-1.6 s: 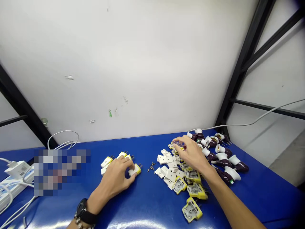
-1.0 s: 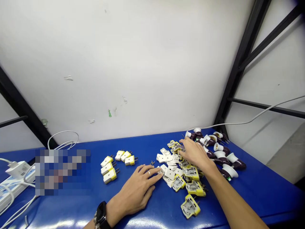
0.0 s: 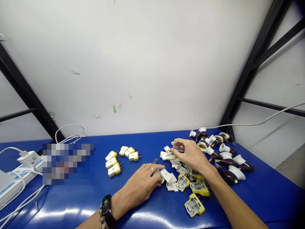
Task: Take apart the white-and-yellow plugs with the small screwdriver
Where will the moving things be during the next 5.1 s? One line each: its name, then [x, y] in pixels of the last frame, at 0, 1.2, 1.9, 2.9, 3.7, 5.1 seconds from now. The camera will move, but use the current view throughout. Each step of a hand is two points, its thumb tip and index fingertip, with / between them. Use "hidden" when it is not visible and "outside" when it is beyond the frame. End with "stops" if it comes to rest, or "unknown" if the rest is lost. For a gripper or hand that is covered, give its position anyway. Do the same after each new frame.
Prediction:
small purple screwdriver: [179, 148] [170, 156] [160, 179] [166, 177] [165, 178] [164, 155]
white-and-yellow plug: [172, 152] [163, 163] [157, 189] [161, 185] stops
white plug cover: [161, 177] [157, 170] [145, 158] [157, 182] [158, 186] hidden
left hand: [158, 180]/[160, 183] [154, 170]/[156, 167] [141, 157]/[142, 155] [156, 188]/[158, 180] [158, 191]/[159, 190] [151, 169]/[152, 174]
right hand: [173, 148]/[173, 148] [165, 158]/[166, 157] [161, 180]/[161, 182] [160, 201]/[162, 178] [163, 201]/[165, 180] [168, 147]/[163, 152]

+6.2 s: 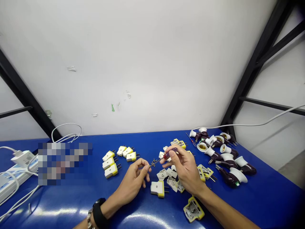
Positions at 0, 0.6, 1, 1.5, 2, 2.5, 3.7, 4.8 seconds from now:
small purple screwdriver: [166, 156] [166, 163] [160, 170] [157, 167] [156, 170] [157, 171] [158, 172] [183, 133]
white-and-yellow plug: [158, 188] [158, 188] [158, 188] [158, 189] [158, 188] [158, 188] [158, 189] [132, 160]
small screw: [151, 166] [158, 183] [156, 187] hidden hidden hidden hidden hidden
left hand: [152, 164]/[150, 170] [153, 173]/[154, 170] [156, 178]/[158, 179] [154, 181]/[156, 186] [154, 182]/[156, 186] [155, 182]/[156, 188] [154, 179]/[157, 189] [131, 163]/[130, 162]
right hand: [169, 150]/[165, 154] [166, 155]/[165, 163] [158, 165]/[158, 173] [157, 167]/[153, 162] [155, 171]/[152, 168] [154, 173]/[154, 174] [154, 175]/[153, 175] [176, 136]/[176, 134]

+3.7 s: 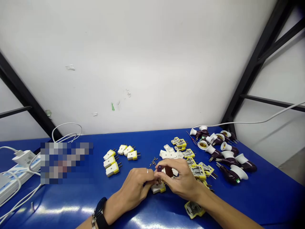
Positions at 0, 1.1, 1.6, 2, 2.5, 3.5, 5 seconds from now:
small purple screwdriver: [159, 170] [184, 131] [183, 136] [182, 140] [182, 146] [165, 180] [168, 149]
white-and-yellow plug: [159, 186] [133, 159] [133, 155] hidden hidden [134, 156] [134, 156]
white-and-yellow plug: hidden [181, 146] [181, 146] [182, 146] [174, 147] [157, 184] [156, 185]
white plug cover: hidden [164, 154] [164, 154] [164, 154] [162, 150] [155, 183] hidden
left hand: [155, 177]/[158, 187] [132, 162]/[130, 160] [129, 160]/[127, 163] [155, 159]/[157, 157] [160, 153]/[162, 150] [153, 190]/[158, 186] [151, 159]/[152, 165]
right hand: [155, 173]/[154, 173] [176, 134]/[176, 133] [181, 145]/[180, 139] [182, 146]/[182, 141] [173, 153]/[174, 145] [159, 202]/[163, 182] [174, 138]/[172, 141]

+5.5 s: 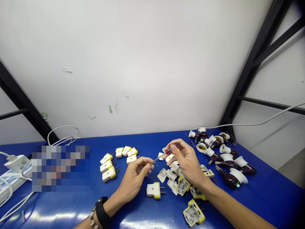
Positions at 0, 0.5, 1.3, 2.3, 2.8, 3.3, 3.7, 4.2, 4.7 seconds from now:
small purple screwdriver: [167, 151] [167, 153] [163, 166] [156, 171] [155, 169] [153, 170] [152, 169] [154, 169] [155, 169]
small screw: [153, 163] [153, 164] [156, 185] hidden hidden hidden hidden hidden hidden
left hand: [152, 164]/[154, 164] [152, 164]/[153, 163] [155, 186]/[158, 184] [154, 182]/[152, 188] [153, 181]/[152, 187] [151, 181]/[154, 185] [152, 181]/[155, 187] [151, 182]/[157, 187] [156, 188]/[158, 187]
right hand: [170, 143]/[168, 147] [171, 143]/[169, 146] [160, 161]/[160, 164] [145, 175]/[150, 174] [148, 176]/[149, 167] [150, 174]/[144, 171] [150, 175]/[144, 168] [151, 172]/[150, 172] [151, 170]/[152, 171]

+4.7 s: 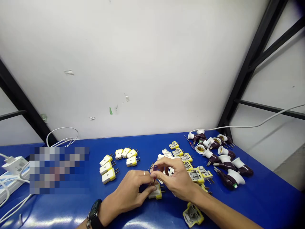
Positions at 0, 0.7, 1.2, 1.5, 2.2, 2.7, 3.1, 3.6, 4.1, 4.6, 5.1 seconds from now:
small purple screwdriver: [155, 170] [175, 154] [183, 147] [180, 153] [166, 176] [165, 179] [165, 179] [169, 151] [164, 152] [164, 153] [166, 156]
white-and-yellow plug: [155, 191] [136, 176] [125, 167] stops
white-and-yellow plug: hidden [178, 153] [179, 152] [176, 147] [158, 184] stops
white plug cover: hidden [162, 177] [157, 184] [152, 181] [150, 176] [156, 183] [156, 183] hidden hidden hidden hidden
small screw: hidden hidden hidden hidden hidden hidden hidden [150, 169] [150, 164] [150, 163] [156, 170]
left hand: [155, 189]/[157, 189] [137, 170]/[143, 168] [157, 191]/[148, 194] [149, 185]/[153, 176] [148, 181]/[149, 177] [155, 193]/[156, 185] [155, 191]/[157, 185] [148, 169]/[149, 171] [151, 163]/[150, 164] [150, 164]/[151, 163] [154, 173]/[156, 170]
right hand: [151, 171]/[152, 172] [179, 152]/[179, 147] [181, 151]/[181, 147] [179, 147]/[179, 146] [160, 184]/[161, 177] [162, 194]/[161, 179] [161, 194]/[160, 179] [162, 149]/[160, 153] [169, 142]/[165, 147] [169, 143]/[166, 147] [166, 148]/[164, 154]

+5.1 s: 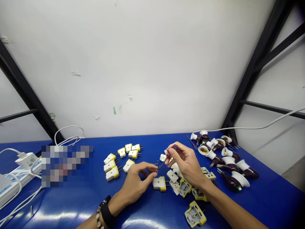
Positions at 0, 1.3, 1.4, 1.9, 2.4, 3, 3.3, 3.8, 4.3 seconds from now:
small purple screwdriver: [168, 156] [157, 167] [156, 167] [158, 166] [159, 166] [177, 148] [190, 139] hidden hidden
white-and-yellow plug: [159, 183] [159, 184] [159, 184] [159, 184] [159, 185] [159, 183] [140, 156] [125, 158] [125, 158]
white-and-yellow plug: hidden [190, 158] [190, 158] [190, 158] [190, 158] [190, 158] [190, 158] [190, 158] [187, 153]
white plug cover: hidden hidden hidden hidden hidden [172, 176] [172, 176] [172, 176] [165, 181]
left hand: [156, 172]/[159, 170] [157, 176]/[159, 180] [156, 177]/[160, 182] [156, 177]/[159, 182] [156, 177]/[159, 182] [160, 192]/[161, 177] [139, 158]/[140, 152] [156, 182]/[166, 171] [159, 188]/[171, 183]
right hand: [168, 148]/[166, 154] [156, 169]/[155, 160] [158, 166]/[153, 160] [157, 168]/[155, 166] [157, 168]/[153, 162] [178, 144]/[174, 138] [184, 141]/[183, 138] [189, 158]/[187, 155] [187, 150]/[191, 152]

